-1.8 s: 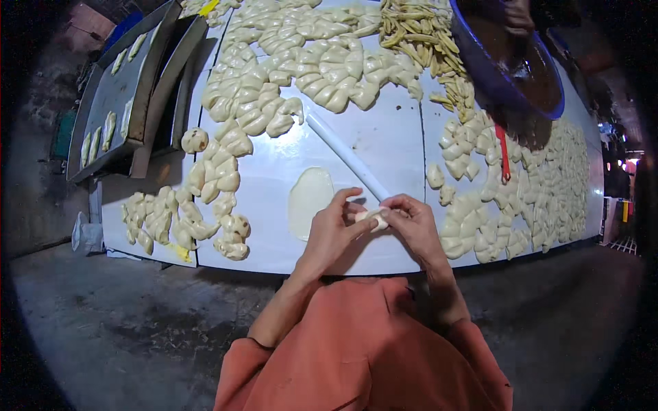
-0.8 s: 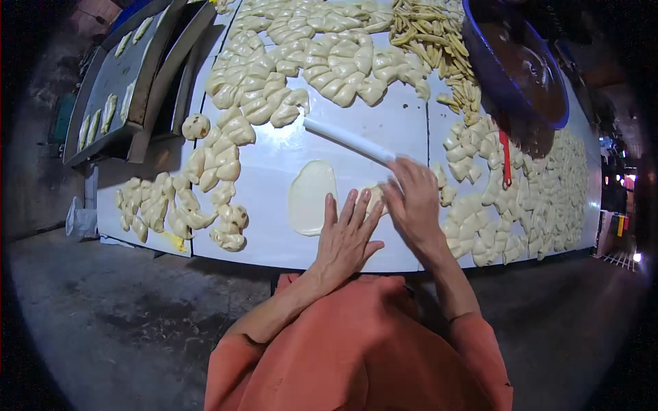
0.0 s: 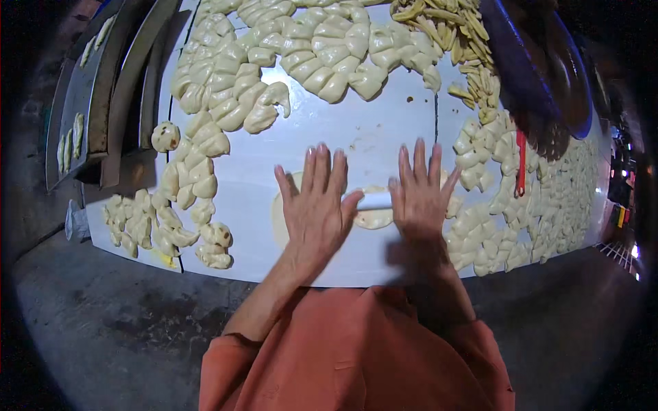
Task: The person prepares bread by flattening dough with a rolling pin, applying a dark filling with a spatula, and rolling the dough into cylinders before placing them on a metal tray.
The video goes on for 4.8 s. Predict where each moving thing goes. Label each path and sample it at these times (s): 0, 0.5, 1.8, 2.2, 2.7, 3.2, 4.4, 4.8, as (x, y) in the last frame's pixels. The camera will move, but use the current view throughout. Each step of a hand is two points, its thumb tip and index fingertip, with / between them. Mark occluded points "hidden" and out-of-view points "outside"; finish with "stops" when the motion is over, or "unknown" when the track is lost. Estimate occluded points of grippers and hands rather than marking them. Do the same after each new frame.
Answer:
white rolling pin: (370, 201) (366, 173) (370, 220) (371, 162) (401, 107) (413, 119) stops
red spatula: (521, 161) (521, 161) (521, 161) (521, 161) (521, 161) (521, 161) (520, 152) (580, 130)
left hand: (355, 191)/(337, 152) (359, 141)/(333, 93) (367, 223)/(356, 178) (357, 96)/(345, 61) (349, 190)/(346, 158) (347, 200)/(327, 150) (321, 267)/(306, 234) (303, 263)/(287, 240)
right hand: (391, 182)/(401, 149) (384, 188)/(389, 161) (390, 215)/(391, 182) (400, 105)/(413, 77) (409, 138)/(417, 108) (365, 195)/(379, 146) (522, 162)/(522, 161) (577, 144)/(576, 131)

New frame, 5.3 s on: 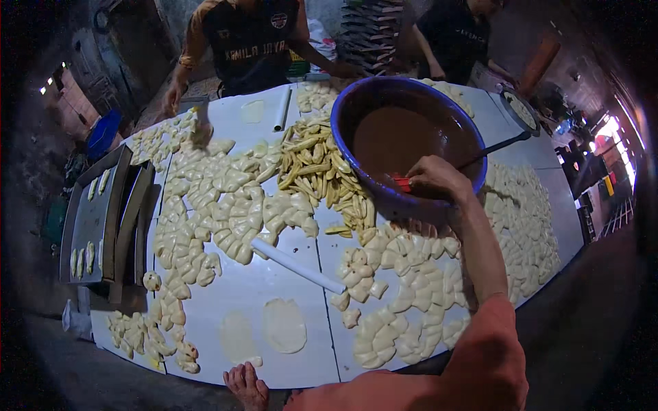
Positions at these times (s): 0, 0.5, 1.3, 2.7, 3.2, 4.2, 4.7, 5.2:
red spatula: (405, 184) (421, 186) (424, 182) (316, 324) (255, 354) (278, 336) (429, 204) (427, 236)
left hand: (259, 379)/(247, 364) (256, 381)/(243, 366) (258, 379)/(246, 365) (268, 375)/(256, 361) (292, 374)/(264, 348) (280, 369)/(254, 343) (271, 372)/(250, 349) (272, 374)/(259, 356)
right hand: (409, 183)/(407, 176) (424, 187)/(426, 188) (423, 181)/(425, 184) (334, 325)/(338, 315) (273, 354)/(277, 346) (293, 337)/(294, 330) (444, 220)/(443, 204) (435, 248)/(440, 237)

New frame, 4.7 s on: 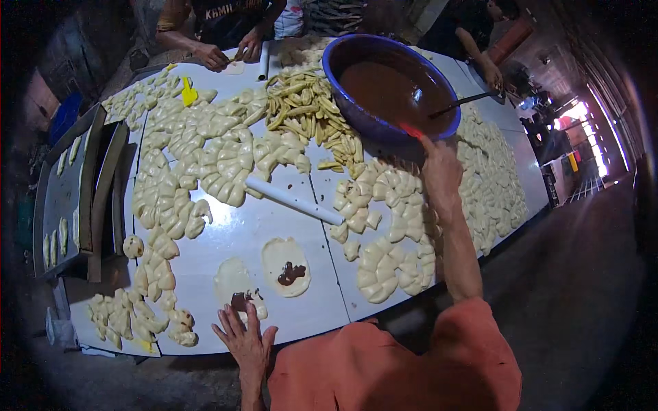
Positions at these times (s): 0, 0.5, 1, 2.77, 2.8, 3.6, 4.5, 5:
red spatula: (417, 136) (415, 168) (401, 190) stops
left hand: (272, 329)/(247, 306) (273, 331)/(256, 313) (266, 330)/(250, 313) (288, 305)/(285, 296) (289, 303)/(287, 295) (275, 280)/(271, 275) (269, 273)/(265, 268) (281, 277)/(277, 265)
right hand: (429, 153)/(427, 140) (422, 180)/(424, 173) (343, 156)/(345, 147) (304, 279)/(299, 270) (305, 279)/(301, 270) (310, 267)/(311, 262) (307, 253)/(309, 248) (302, 261)/(299, 251)

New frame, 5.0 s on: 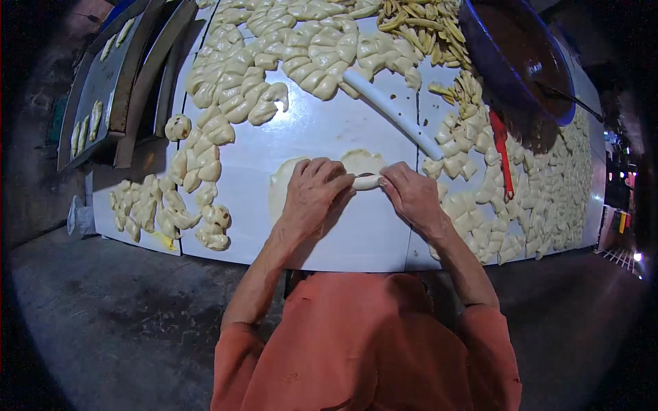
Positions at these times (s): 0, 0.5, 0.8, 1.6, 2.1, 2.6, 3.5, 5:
piece of pale dough: (365, 178) (365, 174) (365, 170) (364, 151) (379, 187) stops
piece of pale dough: (280, 190) (280, 190) (280, 190) (280, 190) (280, 190) (280, 190) (294, 200) (292, 194)
yellow banana strip: (440, 89) (440, 89) (440, 89) (440, 89) (440, 89) (436, 86) (320, 206) (294, 215)
left hand: (351, 195)/(352, 181) (352, 186)/(351, 175) (343, 185)/(349, 169) (346, 160)/(350, 144) (358, 195)/(364, 178) (326, 205)/(324, 183) (295, 244)/(291, 236) (281, 233)/(289, 219)
right hand: (381, 186)/(381, 173) (380, 175)/(386, 172) (382, 179)/(383, 167) (380, 162)/(381, 140) (394, 193)/(395, 182) (437, 92)/(437, 89) (324, 213)/(329, 201) (324, 223)/(320, 208)

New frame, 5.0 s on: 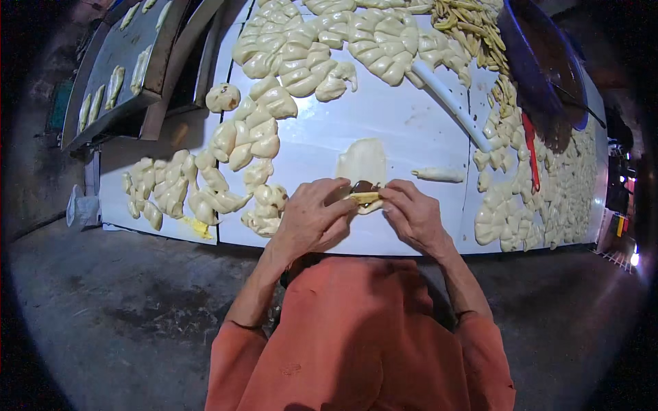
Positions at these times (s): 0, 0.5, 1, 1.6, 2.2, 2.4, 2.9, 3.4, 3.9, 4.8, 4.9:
piece of pale dough: (363, 175) (364, 175) (363, 176) (367, 178) (364, 177) (365, 176) (366, 175) (367, 169) (367, 161) (362, 150) (364, 149)
left hand: (341, 216)/(352, 201) (349, 218)/(348, 206) (333, 183)/(336, 173) (357, 196)/(358, 179) (343, 200)/(347, 185) (344, 188)/(348, 172) (352, 192)/(355, 171) (349, 175)/(347, 165) (348, 172)/(348, 160) (345, 156)/(347, 143) (344, 155)/(345, 143)
right hand: (387, 206)/(384, 190) (380, 213)/(375, 204) (390, 176)/(386, 170) (385, 188)/(387, 181) (376, 195)/(378, 174) (376, 194)/(374, 173) (378, 192)/(377, 172) (379, 186)/(382, 172) (384, 167)/(385, 157) (385, 160)/(382, 143) (385, 160)/(380, 142)

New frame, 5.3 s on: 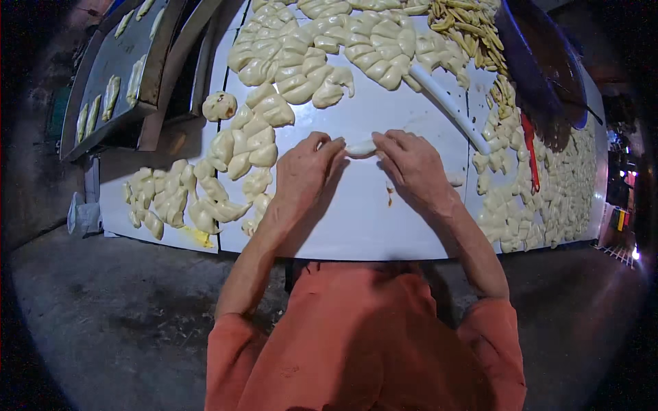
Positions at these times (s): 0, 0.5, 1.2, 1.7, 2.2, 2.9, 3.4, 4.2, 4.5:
piece of pale dough: (454, 182) (449, 182) (441, 182) (443, 181) (322, 121) (120, 51) (121, 58) hidden hidden
piece of pale dough: (360, 149) (389, 150) (437, 172) (440, 173) (327, 107) (127, 51) (130, 56) hidden hidden
left hand: (340, 156)/(342, 141) (367, 153)/(366, 144) (415, 186)/(418, 169) (420, 182)/(421, 172) (298, 134)/(293, 110) (121, 65)/(119, 66) (127, 64)/(123, 67) (113, 198)/(107, 186) (148, 217)/(140, 204)
right hand: (383, 157)/(378, 138) (414, 153)/(410, 142) (452, 195)/(451, 172) (458, 187)/(453, 172) (360, 114)/(353, 101) (136, 34)/(127, 32) (125, 42)/(132, 33) (233, 252)/(215, 233) (254, 249)/(245, 229)

